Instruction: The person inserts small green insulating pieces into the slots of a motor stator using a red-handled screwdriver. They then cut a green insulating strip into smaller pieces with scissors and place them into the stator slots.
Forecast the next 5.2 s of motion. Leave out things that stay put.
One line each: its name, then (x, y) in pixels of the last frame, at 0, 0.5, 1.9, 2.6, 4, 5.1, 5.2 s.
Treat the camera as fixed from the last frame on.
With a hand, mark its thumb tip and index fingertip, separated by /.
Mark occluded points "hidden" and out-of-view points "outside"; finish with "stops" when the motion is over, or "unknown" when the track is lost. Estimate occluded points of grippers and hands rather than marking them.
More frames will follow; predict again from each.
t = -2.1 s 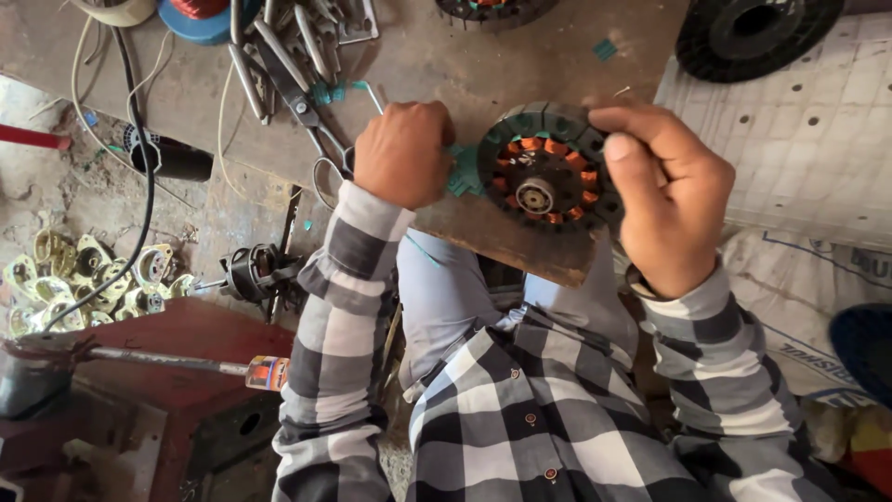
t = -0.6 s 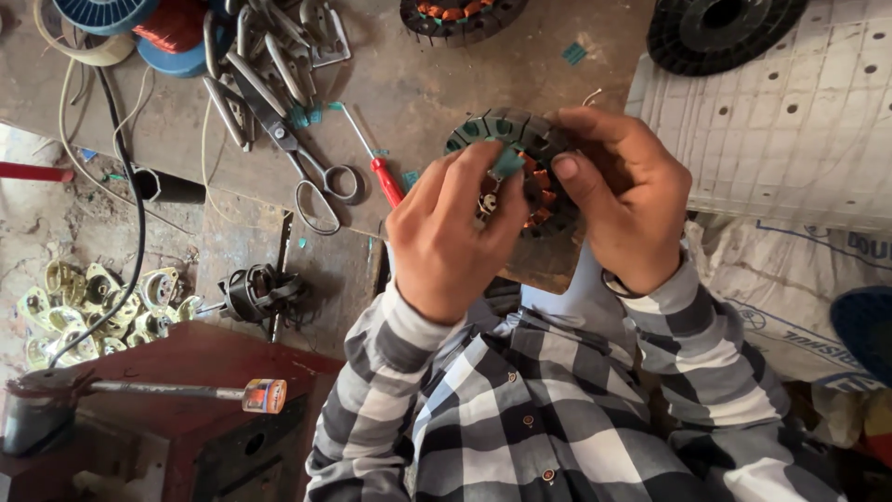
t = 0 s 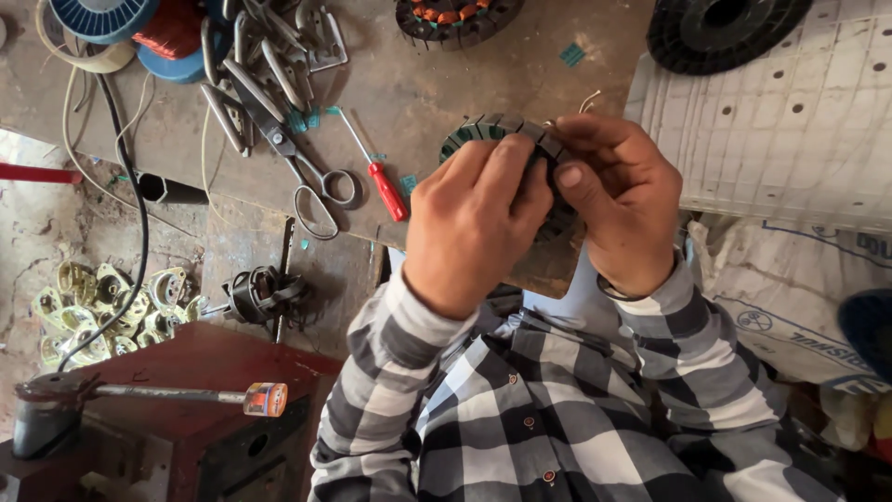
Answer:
black motor stator with copper windings: (513, 174) (518, 175) (544, 179) (538, 182) (517, 173) stops
left hand: (539, 165)/(527, 146) (536, 171)/(532, 134) (541, 151)/(547, 102) (472, 146)/(465, 119) (484, 210)/(486, 177) (550, 155)/(532, 139) (547, 157)/(530, 141)
right hand: (565, 168)/(568, 123) (569, 165)/(567, 129) (577, 151)/(592, 113) (575, 147)/(596, 125) (536, 210)/(532, 178) (570, 170)/(574, 116) (570, 170)/(572, 119)

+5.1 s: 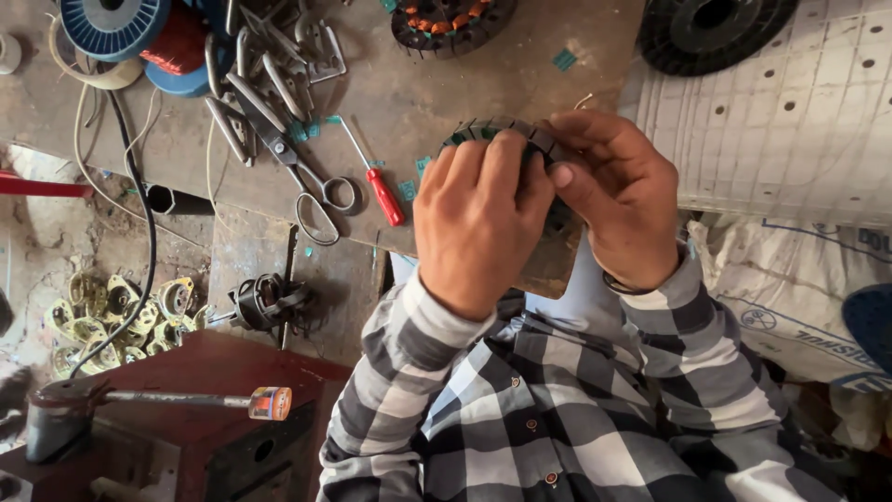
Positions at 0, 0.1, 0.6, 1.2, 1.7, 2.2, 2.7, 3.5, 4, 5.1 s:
small green insulating piece: hidden hidden hidden hidden hidden hidden hidden hidden (515, 186) (512, 151)
left hand: (537, 157)/(518, 142) (535, 159)/(517, 145) (531, 164)/(523, 138) (499, 160)/(464, 117) (498, 189)/(464, 139) (516, 147)/(515, 96) (530, 144)/(535, 108) (421, 170)/(410, 149) (502, 199)/(505, 169) (527, 153)/(508, 132)
right hand: (560, 171)/(562, 117) (559, 172)/(561, 120) (561, 171)/(559, 127) (568, 169)/(572, 134) (545, 157)/(555, 119) (561, 149)/(572, 115) (559, 149)/(571, 121) (580, 143)/(564, 127) (520, 198)/(533, 168) (560, 156)/(560, 114)

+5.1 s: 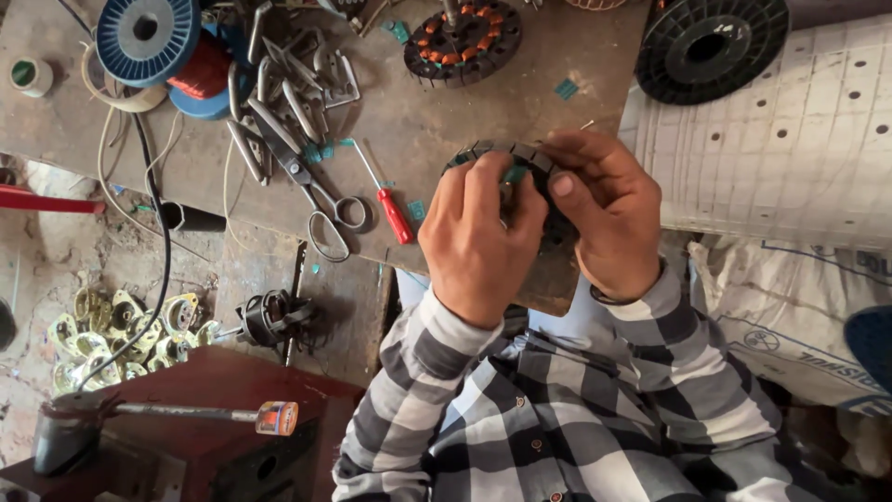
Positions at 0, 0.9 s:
left hand: (528, 177)/(511, 156) (535, 187)/(533, 175)

